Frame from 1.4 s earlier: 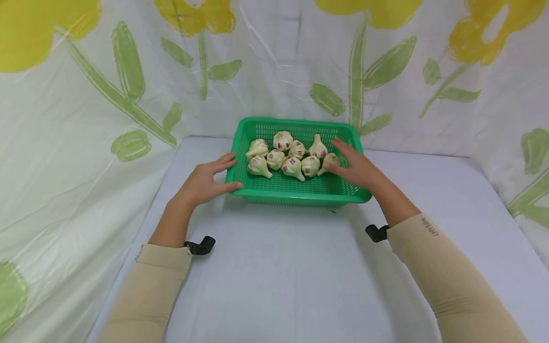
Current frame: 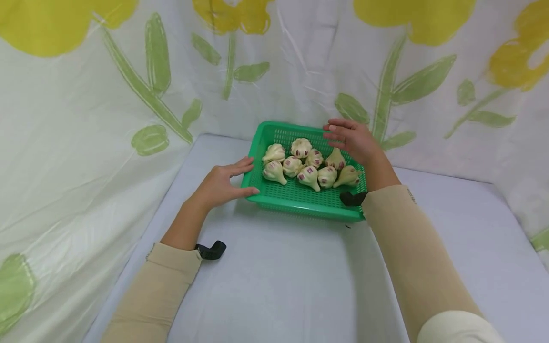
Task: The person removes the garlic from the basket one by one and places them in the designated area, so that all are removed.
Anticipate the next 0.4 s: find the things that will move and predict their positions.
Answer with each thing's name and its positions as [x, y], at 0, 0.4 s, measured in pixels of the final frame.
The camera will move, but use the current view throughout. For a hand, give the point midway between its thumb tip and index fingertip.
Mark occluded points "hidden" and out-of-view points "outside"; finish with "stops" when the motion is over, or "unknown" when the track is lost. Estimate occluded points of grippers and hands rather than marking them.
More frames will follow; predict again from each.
right hand: [326, 123] [309, 120]

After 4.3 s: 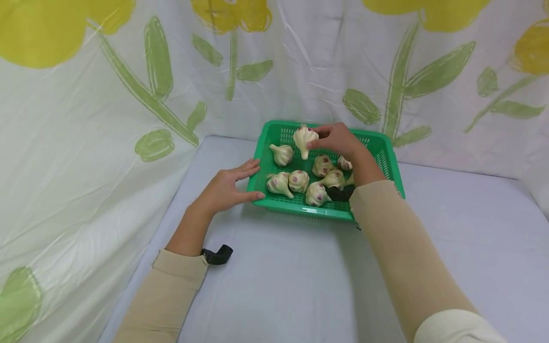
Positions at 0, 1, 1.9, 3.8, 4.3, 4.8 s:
white garlic bulb with purple spots: [305, 139] [312, 126] [365, 105] [421, 177] stops
right hand: [304, 139] [311, 126] [360, 106] [416, 172] unknown

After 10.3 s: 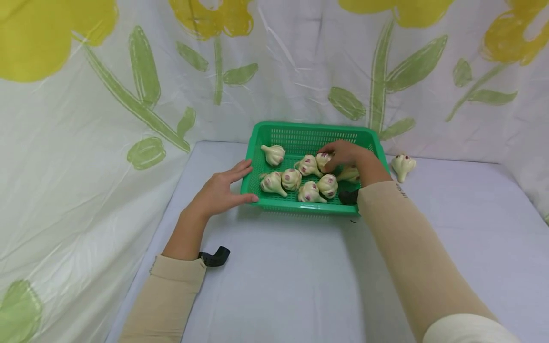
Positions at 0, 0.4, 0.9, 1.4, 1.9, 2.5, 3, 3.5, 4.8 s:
white garlic bulb with purple spots: [325, 161] [324, 161] [324, 161] [324, 159] [321, 156] [319, 153] stops
right hand: [317, 162] [315, 163] [315, 164] [316, 160] [315, 155] [313, 151] [312, 151] [312, 149] [311, 147]

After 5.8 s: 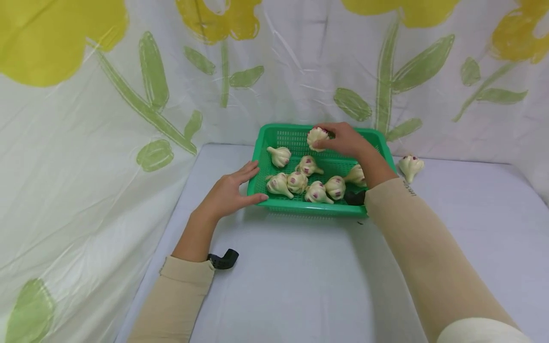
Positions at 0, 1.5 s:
white garlic bulb with purple spots: [317, 139] [354, 126]
right hand: [310, 135] [348, 122]

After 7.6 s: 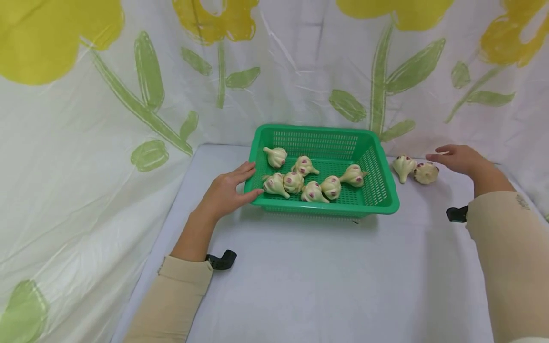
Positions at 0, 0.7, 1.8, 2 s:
right hand: [429, 155] [390, 139] [334, 170] [332, 173]

